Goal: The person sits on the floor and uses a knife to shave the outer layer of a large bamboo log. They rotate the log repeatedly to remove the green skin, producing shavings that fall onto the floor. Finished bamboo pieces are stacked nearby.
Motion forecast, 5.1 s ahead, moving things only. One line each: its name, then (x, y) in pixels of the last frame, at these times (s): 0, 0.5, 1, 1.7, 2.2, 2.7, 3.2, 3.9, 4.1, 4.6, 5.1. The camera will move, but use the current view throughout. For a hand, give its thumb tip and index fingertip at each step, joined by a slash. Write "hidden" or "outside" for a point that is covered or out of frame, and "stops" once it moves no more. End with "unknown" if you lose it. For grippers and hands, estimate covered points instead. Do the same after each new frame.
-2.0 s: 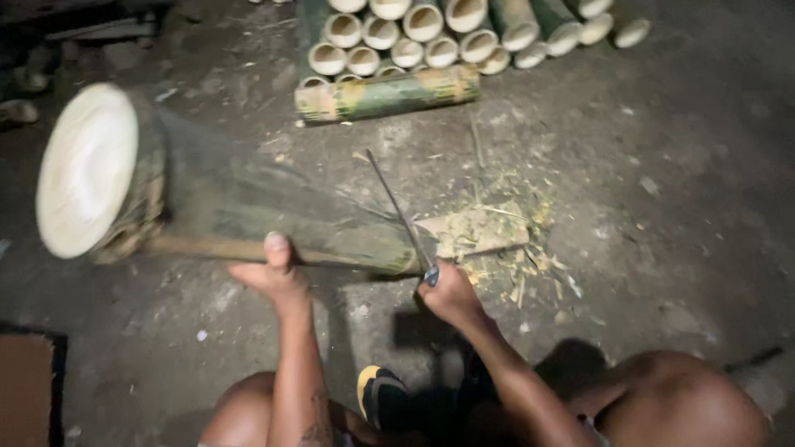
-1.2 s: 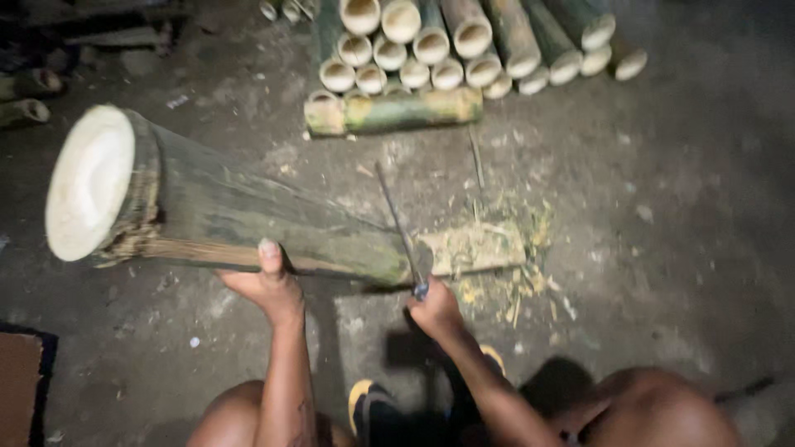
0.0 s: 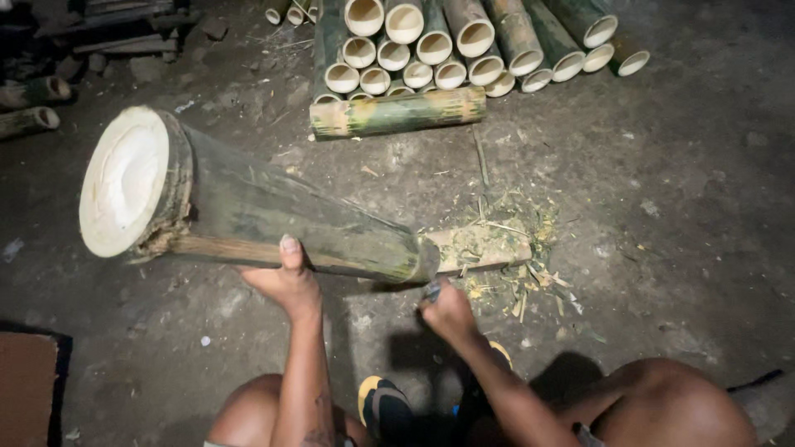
large green bamboo log: (258, 217) (260, 217) (266, 212) (263, 214) (263, 217) (256, 211) (246, 189) (262, 217) (262, 221) (262, 216) (267, 205)
machete with dark handle: (419, 252) (435, 254) (424, 258) (425, 240) (439, 256) (440, 290) (453, 284) (395, 258) (418, 236) (414, 234) (406, 228)
left hand: (289, 241)/(237, 230) (292, 240)/(242, 228) (303, 226)/(225, 246) (302, 231)/(217, 245) (293, 234)/(218, 244) (297, 216)/(232, 236) (281, 222)/(221, 206) (279, 242)/(228, 227) (277, 243)/(227, 233) (288, 244)/(235, 228) (293, 227)/(239, 212)
right hand: (429, 298)/(434, 293) (444, 308)/(451, 302) (428, 314)/(432, 299) (426, 299)/(428, 290) (442, 304)/(450, 292) (449, 315)/(456, 311) (457, 336)/(463, 335) (412, 304)/(416, 281) (430, 297)/(442, 272) (430, 297)/(436, 289) (426, 296)/(437, 275)

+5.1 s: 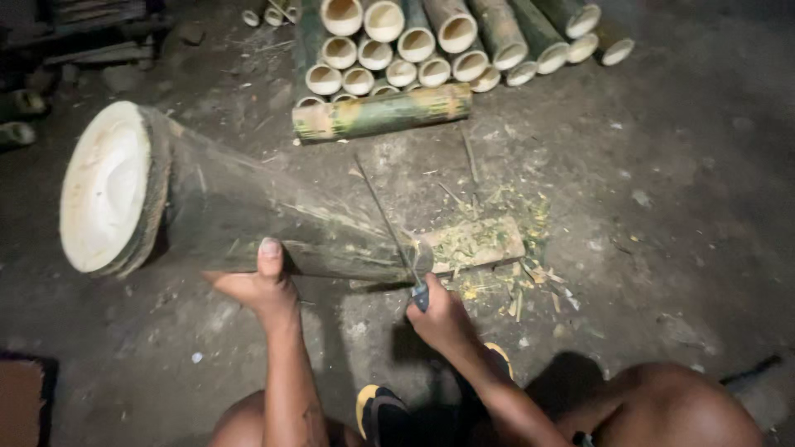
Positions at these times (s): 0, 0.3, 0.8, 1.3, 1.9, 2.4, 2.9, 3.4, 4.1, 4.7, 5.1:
large green bamboo log: (242, 220) (236, 228) (237, 232) (237, 226) (231, 221) (227, 229) (229, 229) (230, 229) (227, 224) (297, 253) (477, 188)
machete with dark handle: (394, 232) (424, 250) (438, 275) (412, 247) (393, 243) (369, 267) (396, 278) (415, 269) (431, 285) (464, 294) (473, 277)
left hand: (271, 242)/(213, 229) (256, 247)/(205, 234) (247, 248)/(193, 244) (265, 242)/(187, 246) (257, 232)/(172, 243) (251, 232)/(171, 249) (256, 230)/(170, 244) (254, 224)/(174, 249) (251, 231)/(179, 246) (269, 248)/(270, 264) (355, 230)/(403, 225)
right hand: (418, 301)/(428, 278) (434, 302)/(443, 288) (444, 302)/(453, 290) (423, 306)/(430, 296) (422, 317)/(428, 304) (395, 324)/(403, 299) (414, 315)/(424, 289) (411, 314)/(430, 291) (433, 312)/(442, 305) (453, 314)/(458, 317) (462, 307)/(466, 300)

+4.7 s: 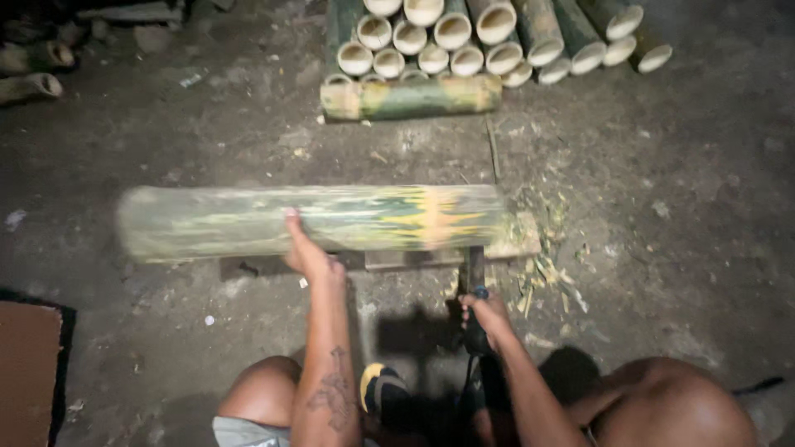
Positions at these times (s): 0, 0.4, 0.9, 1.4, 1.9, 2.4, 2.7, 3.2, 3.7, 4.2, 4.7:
large green bamboo log: (317, 221) (504, 171) (504, 154) (385, 127) (339, 117) (301, 133) (283, 146) (280, 156) (262, 156) (271, 154) (269, 147)
machete with dark handle: (475, 279) (488, 261) (490, 247) (439, 202) (460, 214) (448, 269) (448, 264) (448, 273) (444, 265) (443, 262) (428, 241)
left hand: (292, 212)/(288, 230) (378, 202)/(424, 204) (447, 236)/(402, 174) (417, 177)/(343, 132) (380, 135)/(301, 128) (313, 129)/(257, 124) (297, 151)/(238, 158) (291, 162)/(239, 154) (272, 162)/(216, 158) (288, 160)/(226, 156) (288, 162)/(223, 161)
right hand: (462, 299)/(466, 302) (475, 290)/(479, 284) (476, 274)/(486, 270) (431, 227)/(438, 218) (447, 268)/(456, 260) (446, 298)/(440, 308) (446, 293)/(441, 304) (448, 295)/(443, 307) (436, 292)/(431, 300) (439, 281)/(433, 291) (434, 278)/(429, 291)

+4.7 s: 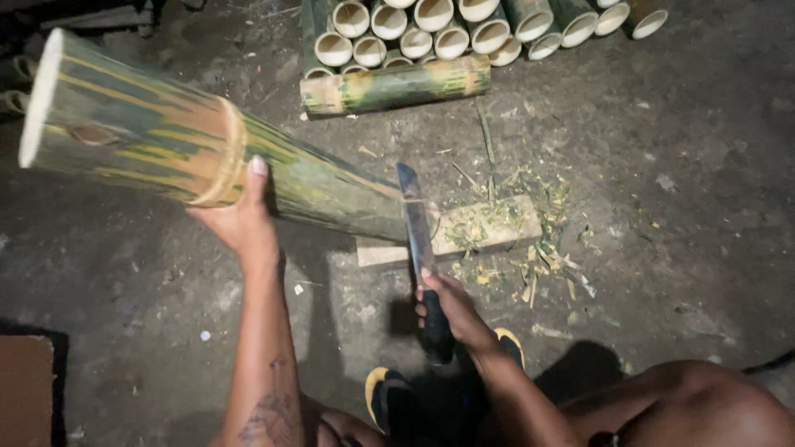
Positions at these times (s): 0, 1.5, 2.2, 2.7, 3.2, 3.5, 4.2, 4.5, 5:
large green bamboo log: (238, 158) (238, 168) (250, 172) (257, 145) (268, 131) (277, 130) (273, 129) (277, 128) (285, 126)
machete with dark handle: (419, 242) (473, 241) (431, 241) (431, 232) (437, 173) (427, 222) (426, 200) (428, 210) (439, 190)
left hand: (259, 172)/(192, 176) (261, 170)/(199, 186) (265, 173)/(198, 186) (288, 156)/(212, 171) (307, 148)/(228, 151) (324, 142)/(239, 143) (324, 146)/(239, 143) (327, 150)/(245, 142) (338, 150)/(257, 142)
right hand: (427, 280)/(423, 293) (458, 292)/(463, 279) (435, 294)/(442, 272) (444, 286)/(455, 265) (438, 258)/(449, 250) (436, 262)/(442, 252) (437, 256)/(443, 250) (435, 250)/(443, 241) (433, 244)/(444, 242)

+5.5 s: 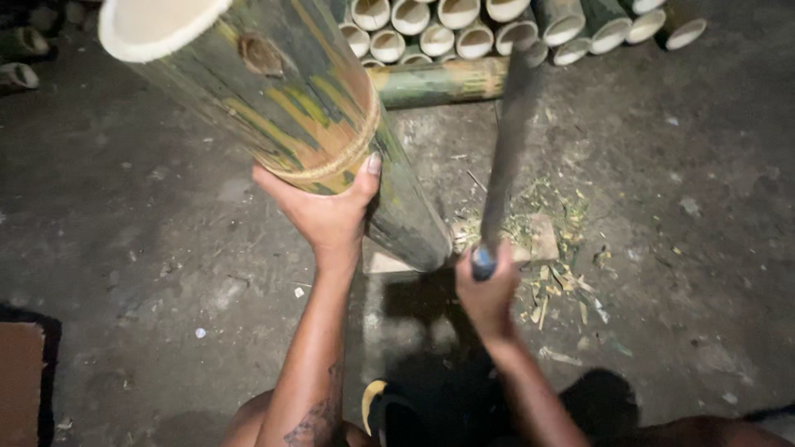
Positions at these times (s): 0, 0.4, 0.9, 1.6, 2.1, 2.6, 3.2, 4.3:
large green bamboo log: (317, 127) (312, 129) (328, 126) (302, 123) (290, 134) (271, 135) (272, 140) (310, 136)
machete with dark handle: (502, 168) (467, 181) (458, 217) (464, 229) (453, 226) (451, 177) (479, 166) (490, 181)
left hand: (372, 158)/(278, 140) (365, 158)/(273, 140) (384, 164)/(287, 138) (356, 152)/(258, 137) (337, 166)/(246, 141) (324, 156)/(234, 155) (326, 153)/(238, 160) (368, 157)/(267, 154)
right hand: (467, 260)/(477, 256) (462, 267)/(470, 265) (460, 273)/(466, 269) (459, 286)/(468, 288) (458, 288)/(464, 283) (448, 268)/(459, 266) (462, 262)/(470, 264) (458, 270)/(466, 271)

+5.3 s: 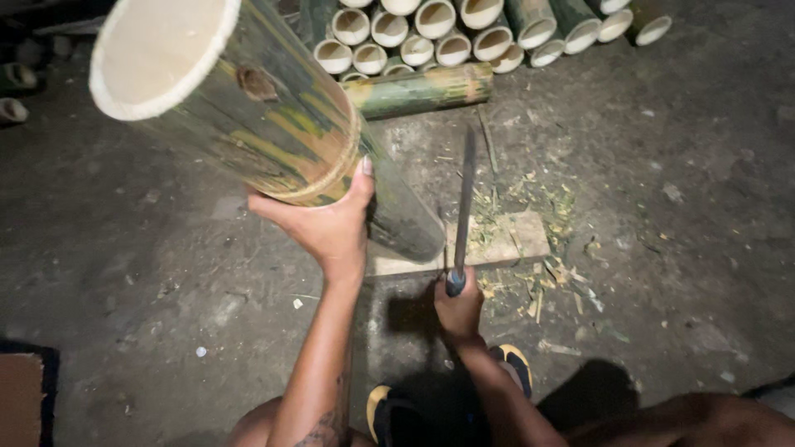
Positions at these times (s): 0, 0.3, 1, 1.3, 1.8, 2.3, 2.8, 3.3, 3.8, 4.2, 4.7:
large green bamboo log: (308, 143) (286, 141) (274, 146) (250, 153) (231, 177) (225, 188) (237, 199) (223, 211) (251, 183) (222, 208) (222, 217)
machete with dark handle: (465, 214) (452, 232) (543, 241) (467, 268) (402, 259) (392, 256) (399, 244) (372, 244) (411, 262) (450, 264) (437, 252)
left hand: (363, 162)/(262, 164) (340, 162)/(243, 167) (323, 182)/(220, 173) (308, 163)/(210, 167) (296, 198)/(190, 198) (283, 218)/(193, 231) (294, 216)/(203, 225) (282, 215)/(194, 236) (316, 194)/(209, 218) (256, 193)/(179, 240) (259, 199)/(180, 240)
right hand: (441, 281)/(449, 280) (444, 284)/(453, 282) (507, 291)/(525, 290) (475, 320)/(483, 316) (416, 314)/(423, 286) (414, 327)/(421, 299) (433, 326)/(438, 303) (420, 326)/(425, 301) (431, 323)/(441, 303) (447, 317)/(456, 309) (446, 293)/(449, 283)

